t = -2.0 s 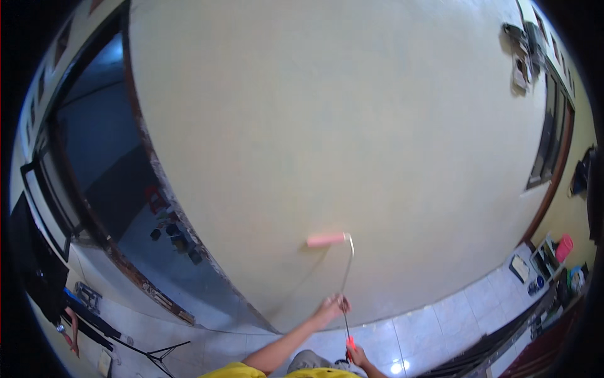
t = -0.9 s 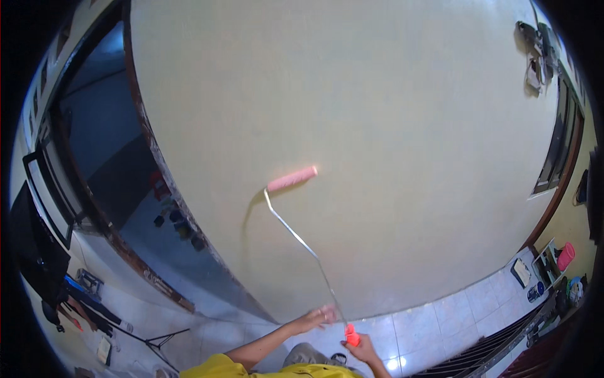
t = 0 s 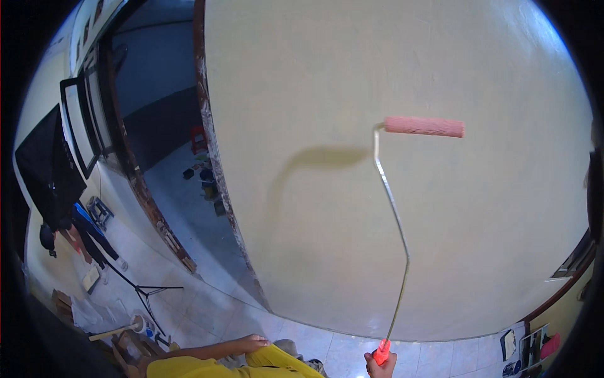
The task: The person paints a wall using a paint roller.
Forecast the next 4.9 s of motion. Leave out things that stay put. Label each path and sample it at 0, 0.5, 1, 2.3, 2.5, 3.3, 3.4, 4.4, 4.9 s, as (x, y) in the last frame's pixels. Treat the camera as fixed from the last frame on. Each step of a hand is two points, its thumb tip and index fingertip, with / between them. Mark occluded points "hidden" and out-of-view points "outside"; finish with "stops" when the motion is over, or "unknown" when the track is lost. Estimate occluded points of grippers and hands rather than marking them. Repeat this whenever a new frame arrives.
long-handled pink paint roller: (408, 258) (432, 250) (453, 252) (472, 256) (477, 257) (369, 137) (357, 124) (369, 163) (366, 190)
left hand: (270, 342)/(272, 348) (337, 370)/(334, 369) (339, 377)/(344, 374) outside outside (292, 367)/(290, 367) (338, 368)/(336, 368) (326, 324)/(335, 319) (329, 333)/(329, 335)
right hand: (369, 354)/(372, 360) (376, 348)/(380, 355) (382, 350)/(385, 357) (387, 354)/(388, 360) (387, 353)/(389, 360) (330, 297)/(337, 305) (321, 288)/(329, 298) (332, 309)/(331, 313) (338, 322)/(339, 314)

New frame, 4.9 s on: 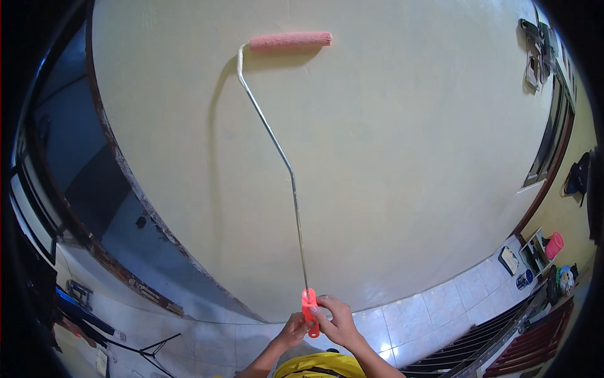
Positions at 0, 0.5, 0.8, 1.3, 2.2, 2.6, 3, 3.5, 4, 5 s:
long-handled pink paint roller: (292, 174) (278, 137) (280, 206) (280, 253) (284, 194) (283, 126) (293, 111) (306, 185) (315, 242) (306, 267)
left hand: (314, 322)/(317, 323) (296, 298)/(305, 305) (294, 319)/(300, 325) (290, 334)/(295, 339) (303, 300)/(306, 310) (301, 274)/(304, 290) (316, 263)/(319, 277) (325, 284)/(327, 299) (331, 312)/(331, 320) (334, 324)/(335, 332)
right hand: (314, 309)/(312, 301) (298, 270)/(309, 223) (289, 233)/(297, 197) (287, 265)/(284, 249) (291, 213)/(290, 187) (288, 147)/(286, 123) (298, 129)/(299, 102) (311, 196)/(313, 169) (319, 250)/(320, 232) (311, 276)/(309, 260)

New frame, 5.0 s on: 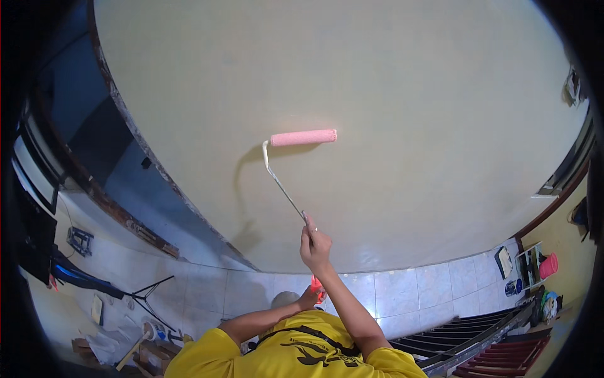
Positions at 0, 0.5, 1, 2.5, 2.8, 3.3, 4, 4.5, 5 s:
long-handled pink paint roller: (305, 219) (300, 222) (312, 108) (309, 210) (307, 181) (298, 225) (325, 181) (338, 182) (337, 220)
left hand: (324, 286)/(323, 293) (310, 279)/(307, 288) (301, 237)/(294, 247) (310, 289)/(307, 289) (325, 266)/(318, 275) (303, 283)/(298, 286) (330, 265)/(323, 268) (335, 270)/(331, 272) (337, 290)/(333, 294)
right hand: (307, 230)/(307, 213) (299, 226)/(298, 209) (307, 131)/(313, 102) (308, 220)/(294, 207) (309, 182)/(293, 186) (299, 224)/(288, 235) (325, 191)/(317, 200) (329, 224)/(321, 240) (328, 253)/(327, 265)

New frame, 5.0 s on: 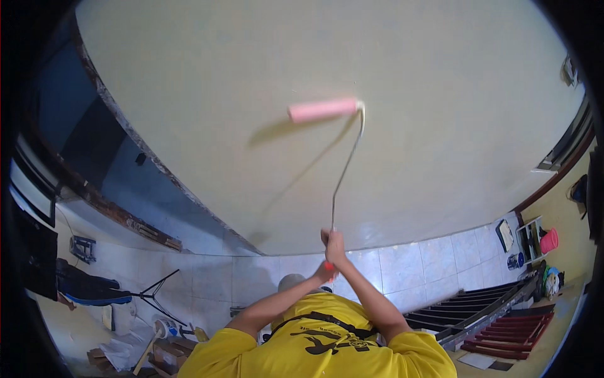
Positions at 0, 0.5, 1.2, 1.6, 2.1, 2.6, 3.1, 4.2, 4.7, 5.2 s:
long-handled pink paint roller: (334, 196) (329, 205) (351, 207) (345, 202) (355, 151) (338, 187) (339, 186) (329, 205) (366, 206) (384, 151)
left hand: (341, 266)/(338, 271) (343, 282)/(339, 282) (344, 282)/(343, 283) (342, 278)/(342, 278) (351, 237)/(350, 238) (346, 264)/(342, 265) (339, 264)/(336, 266) (331, 286)/(327, 287) (349, 289)/(346, 289) (361, 236)/(357, 242)
right hand: (329, 230)/(329, 242) (330, 241)/(327, 255) unknown

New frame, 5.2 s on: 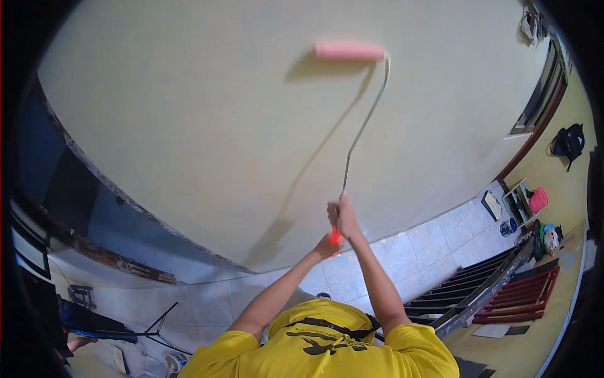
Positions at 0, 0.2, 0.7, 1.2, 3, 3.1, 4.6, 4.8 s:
long-handled pink paint roller: (349, 153) (327, 209) (297, 188) (279, 158) (300, 213) (298, 216) (261, 224) (259, 219)
left hand: (343, 240)/(341, 246) (328, 279)/(326, 281) (320, 263)/(320, 265) (303, 249)/(302, 251) (306, 278)/(303, 287) (304, 282)/(301, 290) (309, 283)/(307, 280) (305, 283)/(304, 281)
right hand: (344, 193)/(339, 216) (325, 237)/(323, 256) (301, 222)/(304, 241) (281, 200)/(285, 223) (297, 240)/(297, 258) (296, 244)/(295, 262) (281, 249)/(288, 261) (279, 245)/(285, 256)

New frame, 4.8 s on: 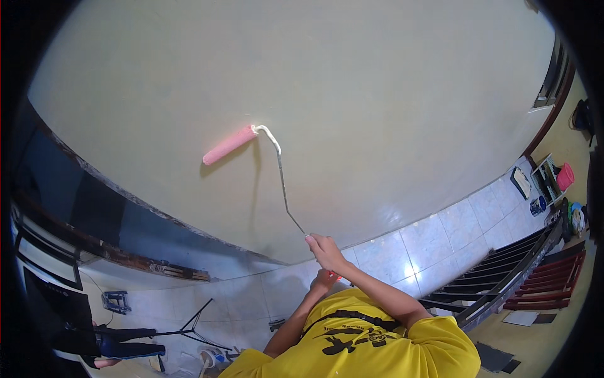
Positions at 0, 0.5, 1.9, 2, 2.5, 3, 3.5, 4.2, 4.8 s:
long-handled pink paint roller: (288, 211) (295, 215) (314, 187) (315, 191) (295, 213) (288, 206) (313, 216) (327, 214) (328, 190)
left hand: (338, 272)/(336, 270) (330, 269)/(325, 261) (320, 245)/(311, 245) (323, 249)/(316, 247) (333, 266)/(330, 257) (313, 249)/(309, 243) (305, 250)/(295, 249) (317, 257)/(316, 249) (330, 239)/(327, 236)
right hand: (309, 238)/(315, 248) (309, 238)/(314, 240) (318, 211)/(315, 217) (321, 215)/(318, 220) (308, 236)/(308, 233) (291, 229)/(292, 228) (298, 231)/(294, 230) (309, 232)/(306, 229) (312, 208)/(312, 207)

